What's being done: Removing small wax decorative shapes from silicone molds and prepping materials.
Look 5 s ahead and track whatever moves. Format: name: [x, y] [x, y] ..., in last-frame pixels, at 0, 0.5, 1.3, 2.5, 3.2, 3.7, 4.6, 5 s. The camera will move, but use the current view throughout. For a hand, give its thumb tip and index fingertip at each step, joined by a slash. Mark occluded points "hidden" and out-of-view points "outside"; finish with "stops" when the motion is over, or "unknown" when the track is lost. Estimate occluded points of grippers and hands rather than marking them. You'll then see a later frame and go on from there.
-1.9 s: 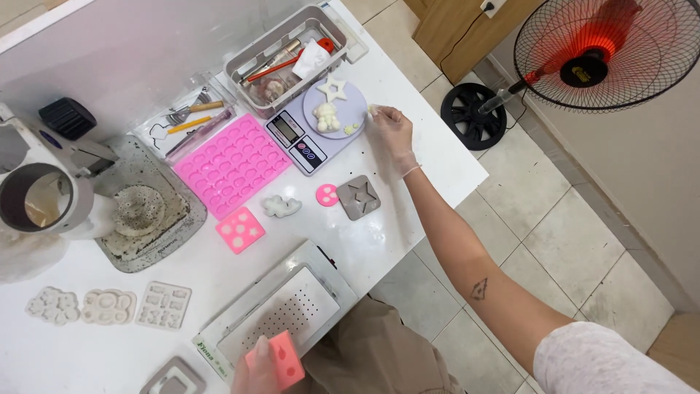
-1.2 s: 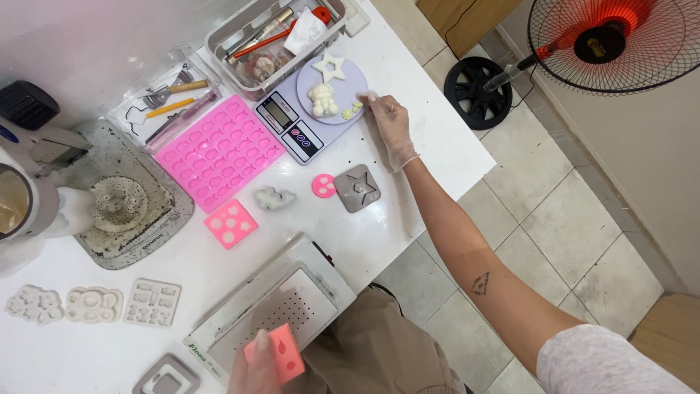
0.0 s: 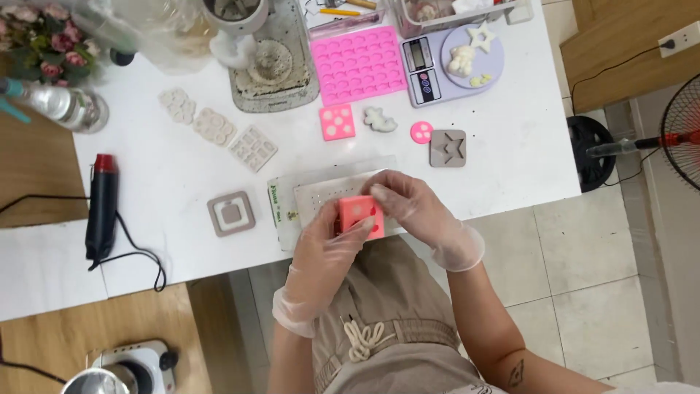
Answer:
small coral silicone mold: [361, 217] [303, 251] [178, 311] outside [95, 354] [93, 391] outside outside
small cream wax flower: [358, 210] [301, 238] [170, 293] hidden [122, 304] [104, 317] hidden hidden
left hand: [371, 221]/[363, 210] [273, 239]/[288, 245] [163, 301]/[182, 304] outside [62, 354]/[93, 352] outside/[84, 393] outside outside
right hand: [371, 191]/[362, 190] [321, 226]/[318, 238] [198, 301]/[175, 292] [46, 377]/[56, 387] [129, 294]/[132, 300] [102, 313]/[104, 314] outside outside

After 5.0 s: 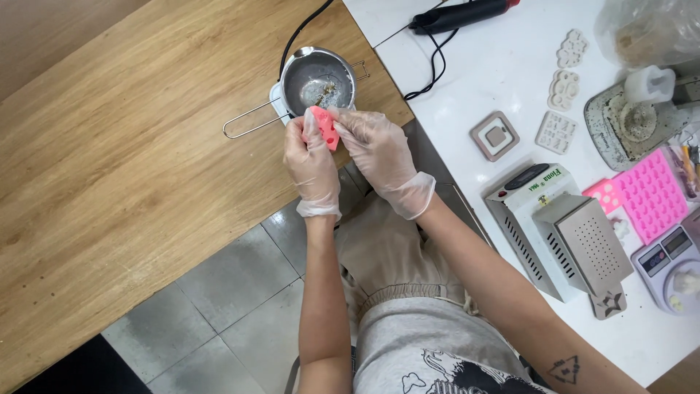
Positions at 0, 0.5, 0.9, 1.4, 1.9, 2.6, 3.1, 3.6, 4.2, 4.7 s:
small coral silicone mold: [324, 127] [329, 119] [324, 114] [318, 107] [315, 103] [317, 104] [311, 88] [385, 97] [578, 202] [599, 281]
left hand: [310, 116]/[319, 127] [319, 103]/[332, 116] [315, 98]/[324, 112] [311, 93]/[313, 107] [307, 88]/[307, 103] [306, 87]/[306, 103] [313, 94]/[304, 90] [381, 121]/[372, 85] [548, 179]/[555, 179] [581, 260]/[571, 245]
right hand: [336, 125]/[330, 112] [322, 114]/[330, 109] [325, 98]/[330, 101] [326, 98]/[329, 97] [331, 94]/[337, 79] [336, 95]/[332, 85] [347, 79]/[339, 74] [398, 109]/[406, 95] [599, 221]/[607, 217] [600, 291]/[593, 290]

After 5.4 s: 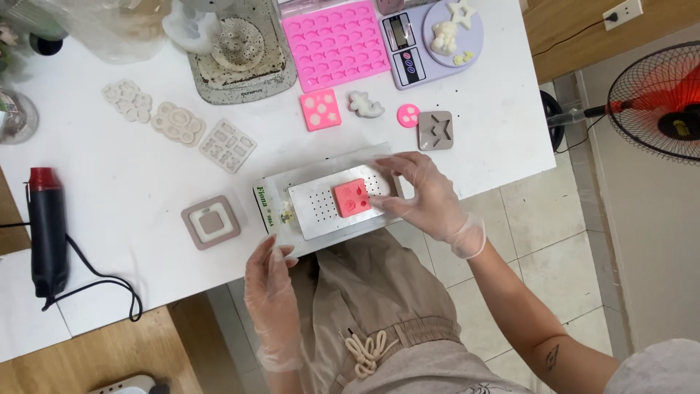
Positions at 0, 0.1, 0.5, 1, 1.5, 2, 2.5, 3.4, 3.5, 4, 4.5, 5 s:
small coral silicone mold: [351, 198] [351, 198] [355, 193] [336, 201] [322, 219] stops
square pink flower mold: [320, 109] [320, 109] [321, 110] [328, 111] [353, 113] [341, 298] [332, 333] [335, 379] [336, 376] [339, 354] [309, 304] [308, 306]
round white wax flower: hidden hidden hidden hidden [338, 116] [348, 277] [339, 314] [346, 359] [347, 357] [350, 332] [309, 283] [312, 284]
left hand: [281, 258]/[273, 237] [275, 252]/[269, 234] [373, 228]/[365, 171] [346, 219]/[349, 181] [332, 218]/[293, 182] [328, 301]/[322, 273] [332, 323]/[311, 322] [328, 333]/[324, 345] [328, 333]/[324, 347] [329, 337]/[331, 352] [272, 327]/[283, 279] [330, 310]/[318, 301]
right hand: [373, 208]/[378, 162] [369, 185]/[368, 151] [335, 124]/[305, 90] [343, 129]/[326, 89] [353, 149]/[370, 88] [394, 303]/[378, 259] [355, 292]/[350, 305] [358, 353]/[362, 380] [362, 347]/[361, 373] [364, 295]/[356, 310] [342, 293]/[341, 305] [357, 297]/[350, 318]

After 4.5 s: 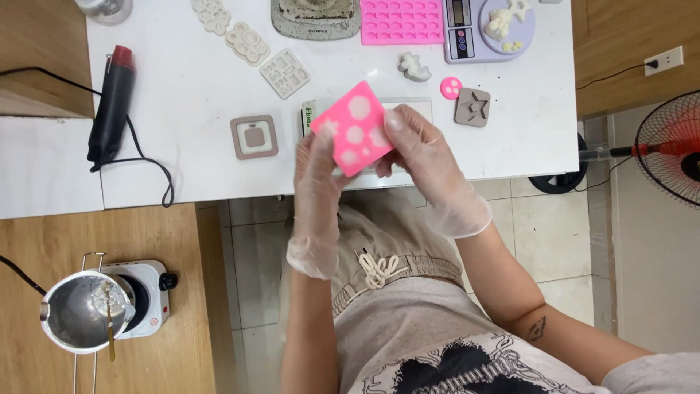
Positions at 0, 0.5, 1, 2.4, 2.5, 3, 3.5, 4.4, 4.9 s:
square pink flower mold: [354, 129] [352, 132] [362, 135] [373, 153] [374, 161] [362, 156] [360, 154] [369, 169] [373, 175]
round white wax flower: [359, 107] [361, 111] [374, 114] [392, 152] [393, 156] [381, 143] [365, 128] [380, 148] [391, 159]
left hand: [328, 121]/[330, 125] [370, 138]/[357, 143] [384, 138]/[366, 133] [353, 140]/[360, 129] [365, 148]/[364, 141] [365, 126]/[360, 143] [351, 125]/[353, 144] [361, 125]/[354, 146] [386, 136]/[374, 149]
right hand: [386, 113]/[379, 138] [397, 118]/[384, 149] [404, 115]/[391, 154] [406, 146]/[411, 153] [409, 145]/[412, 153] [373, 142]/[380, 116] [371, 139]/[382, 101] [382, 123]/[395, 158] [391, 142]/[399, 162]

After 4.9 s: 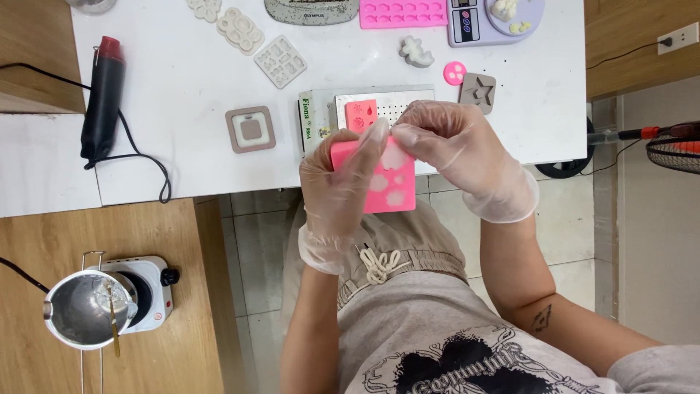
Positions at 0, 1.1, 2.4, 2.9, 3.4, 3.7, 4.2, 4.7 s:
square pink flower mold: [374, 173] [371, 183] [365, 145] [375, 134] [386, 127] [385, 134] [374, 144] [374, 144]
round white wax flower: [393, 155] [386, 161] [381, 140] [404, 129] [513, 64] [555, 14] [507, 5] [500, 16]
left hand: [388, 131]/[375, 145] [367, 129]/[363, 144] [358, 107]/[354, 135] [368, 101]/[368, 127] [383, 93]/[379, 113] [375, 104]/[372, 120] [363, 115]/[359, 130] [361, 115]/[362, 130]
right hand: [392, 137]/[401, 158] [398, 155]/[389, 156] [370, 159]/[379, 121] [385, 140]/[399, 117] [510, 71]/[495, 75] [547, 19]/[542, 23] [504, 10]/[504, 11] outside

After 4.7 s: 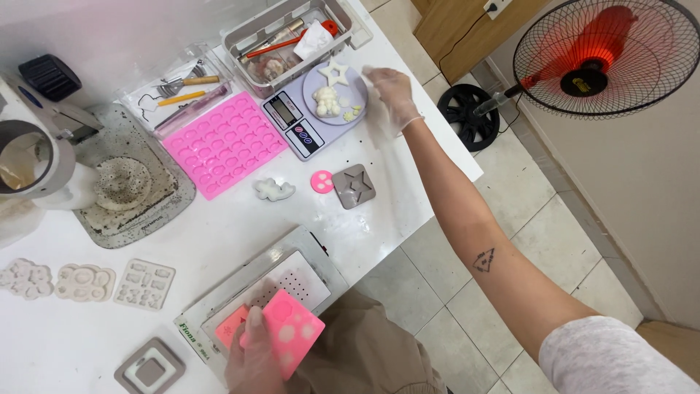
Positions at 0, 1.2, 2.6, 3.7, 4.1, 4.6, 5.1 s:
square pink flower mold: [283, 333] outside outside outside outside outside outside
left hand: [252, 318]/[264, 321] outside outside outside outside/[275, 393] outside outside
right hand: [364, 73]/[367, 73] outside outside outside outside outside outside

